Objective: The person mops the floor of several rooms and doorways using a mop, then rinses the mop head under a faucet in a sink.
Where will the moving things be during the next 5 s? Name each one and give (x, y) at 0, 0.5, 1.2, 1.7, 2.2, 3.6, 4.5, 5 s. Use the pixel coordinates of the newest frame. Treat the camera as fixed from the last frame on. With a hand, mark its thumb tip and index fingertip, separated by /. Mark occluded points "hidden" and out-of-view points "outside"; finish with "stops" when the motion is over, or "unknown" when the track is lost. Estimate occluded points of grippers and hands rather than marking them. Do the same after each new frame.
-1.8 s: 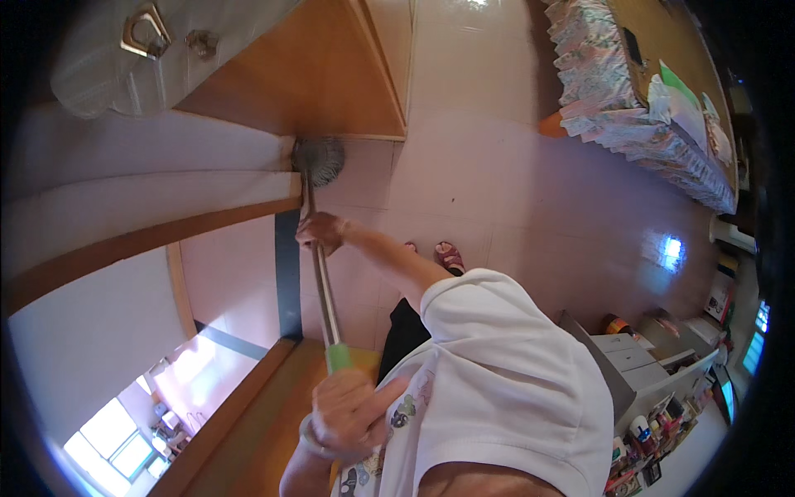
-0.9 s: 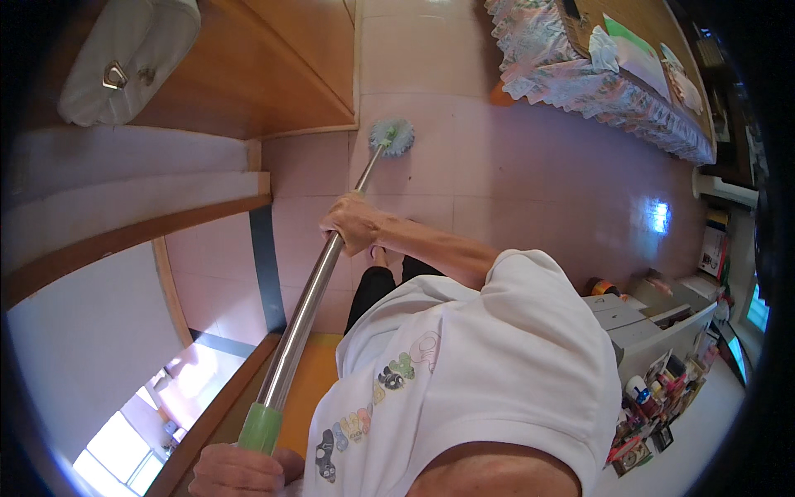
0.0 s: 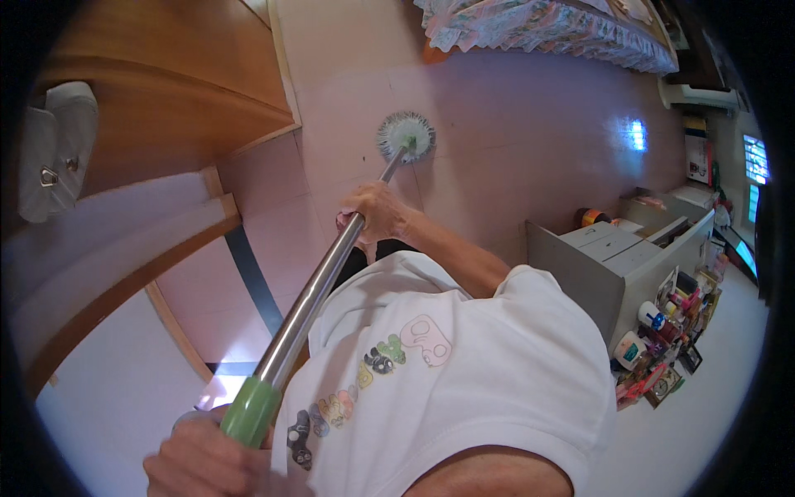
spin mop with steel handle and green grip: (354, 227) (396, 197) (292, 269) (189, 390) (179, 425) (275, 291) (206, 339) (396, 226)
left hand: outside (301, 367)/(320, 345) (200, 400)/(232, 392) (173, 488)/(184, 480) outside (213, 362)/(211, 352) (166, 452)/(161, 445) (255, 321)/(256, 297)
right hand: (348, 224)/(352, 221) (408, 178)/(412, 176) (348, 222)/(351, 219) (221, 362)/(220, 356) (208, 399)/(206, 398) (298, 279)/(296, 273) (205, 369)/(202, 367) (353, 235)/(355, 232)

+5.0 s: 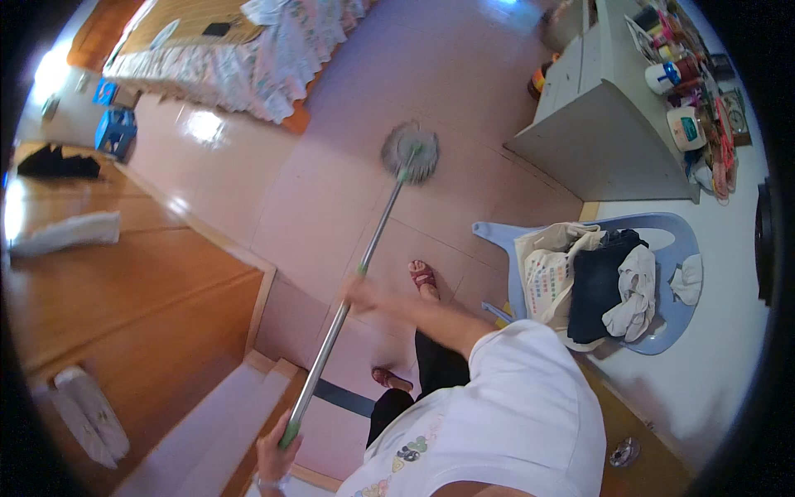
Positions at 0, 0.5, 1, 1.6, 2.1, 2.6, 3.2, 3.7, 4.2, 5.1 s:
spin mop with steel handle and green grip: (364, 267) (445, 138) (362, 317) (466, 235) (507, 191) (412, 263) (330, 424) (413, 376) (464, 310) (423, 352)
left hand: (299, 440)/(285, 418) (419, 233)/(411, 207) (288, 461)/(276, 443) (342, 324)/(347, 289) (425, 198)/(443, 173) (271, 399)/(276, 363) outside/(245, 496) (337, 477)/(331, 458) (403, 406)/(399, 386) (312, 440)/(316, 420)
right hand: (351, 306)/(349, 302) (441, 151)/(433, 138) (346, 346)/(345, 339) (441, 247)/(445, 245) (494, 194)/(499, 197) (384, 266)/(389, 267) (323, 411)/(322, 408) (406, 365)/(407, 363) (458, 307)/(456, 301) (404, 359)/(408, 358)

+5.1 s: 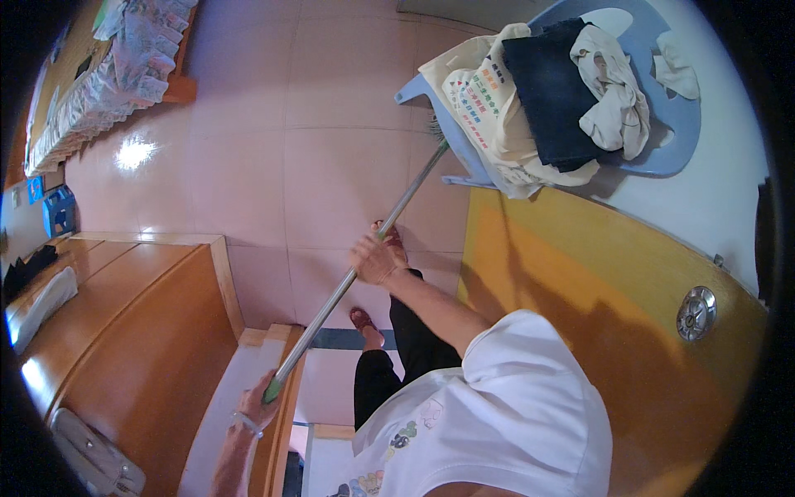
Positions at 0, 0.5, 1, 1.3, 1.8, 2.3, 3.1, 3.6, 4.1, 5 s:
spin mop with steel handle and green grip: (373, 246) (401, 248) (323, 367) (310, 433) (336, 409) (339, 372) (364, 484) (339, 432) (377, 367) (364, 444)
left hand: (279, 395)/(275, 370) (299, 383)/(298, 353) (302, 485)/(285, 468) outside outside/(336, 494) (370, 462)/(349, 451) outside outside (380, 451)/(369, 439) outside/(336, 495)
right hand: (356, 262)/(362, 260) (385, 238)/(391, 234) (323, 349)/(322, 347) (316, 427)/(311, 422) (343, 382)/(341, 380) (347, 320)/(340, 313) (376, 481)/(374, 477) (346, 419)/(345, 415) (379, 329)/(380, 326) (361, 434)/(360, 432)

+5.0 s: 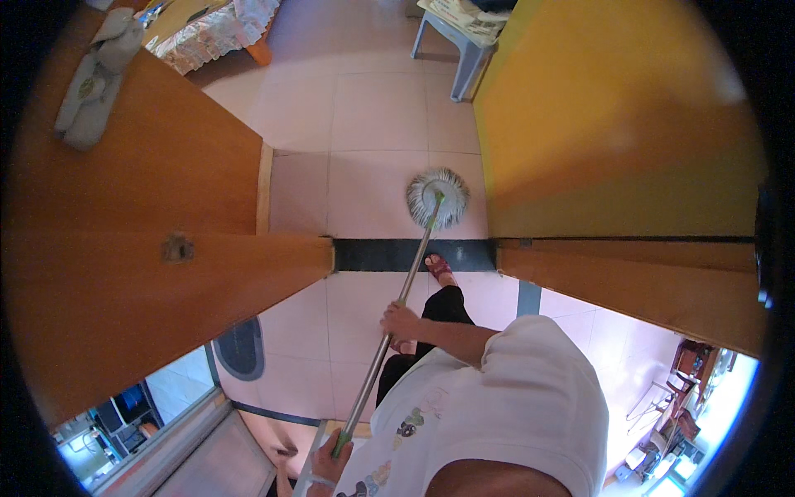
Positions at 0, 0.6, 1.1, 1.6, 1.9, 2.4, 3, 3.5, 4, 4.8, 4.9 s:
spin mop with steel handle and green grip: (396, 313) (459, 177) (424, 276) (352, 393) (334, 411) (468, 421) (365, 467) (224, 454) (216, 441) outside (265, 494)
left hand: (352, 446)/(338, 429) (455, 283)/(443, 254) (358, 408)/(358, 374) outside/(288, 496) outside outside outside outside outside outside outside
right hand: (392, 330)/(391, 325) (449, 191)/(448, 189) (413, 290)/(412, 282) (347, 391)/(345, 387) (334, 404)/(334, 401) (446, 393)/(448, 388) (381, 410)/(387, 410) (243, 420)/(245, 417) (236, 407)/(233, 403) (290, 480)/(286, 480) (287, 475)/(284, 475)

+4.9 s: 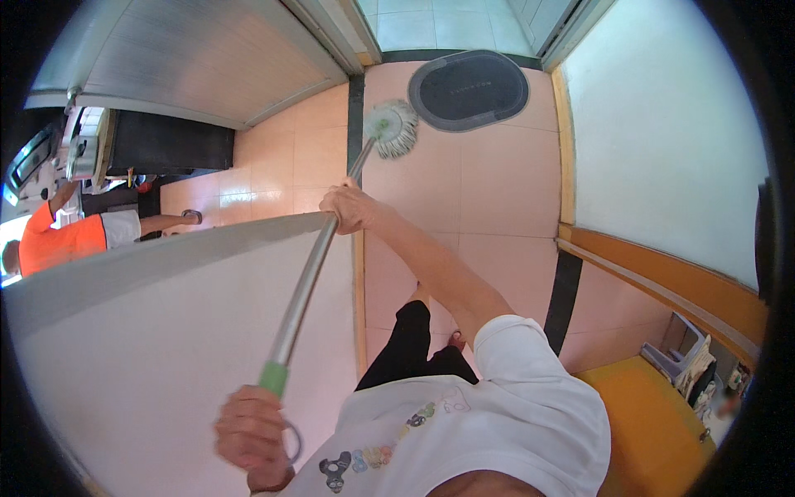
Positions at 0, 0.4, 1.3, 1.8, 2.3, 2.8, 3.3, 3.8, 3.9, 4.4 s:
spin mop with steel handle and green grip: (333, 224) (339, 183) (525, 307) (367, 367) (443, 429) (506, 392) (435, 413) (398, 466) (397, 474) (400, 482)
left hand: (248, 436)/(264, 439) (326, 343)/(323, 362) outside/(435, 491) outside outside outside/(447, 480) (401, 493)/(393, 482) outside outside outside
right hand: (340, 225)/(339, 219) (340, 180)/(337, 171) (499, 259)/(506, 257) (360, 332)/(363, 329) (413, 363)/(416, 362) (499, 341)/(504, 340) (442, 369)/(443, 368) (409, 451)/(405, 448) (412, 477)/(407, 474) outside

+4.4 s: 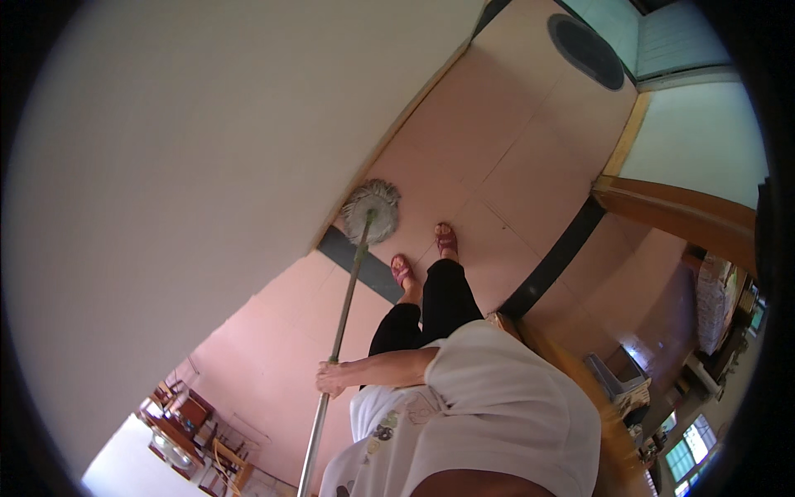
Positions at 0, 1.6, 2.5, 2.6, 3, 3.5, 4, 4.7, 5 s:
spin mop with steel handle and green grip: (338, 342) (292, 393) (439, 212) (457, 176) (492, 209) (325, 374) (291, 410) (518, 240) (521, 268)
left hand: outside outside/(255, 496) (371, 343)/(368, 330) (419, 297)/(413, 284) (440, 320)/(435, 301) (267, 470)/(259, 459) outside (466, 335)/(475, 305) (451, 361)/(457, 335)
right hand: (333, 396)/(331, 390) (297, 414)/(293, 407) (425, 211)/(422, 202) (457, 180)/(453, 169) (490, 191)/(485, 172) (324, 375)/(322, 367) (291, 425)/(290, 423) (512, 230)/(514, 217) (510, 252)/(512, 238)

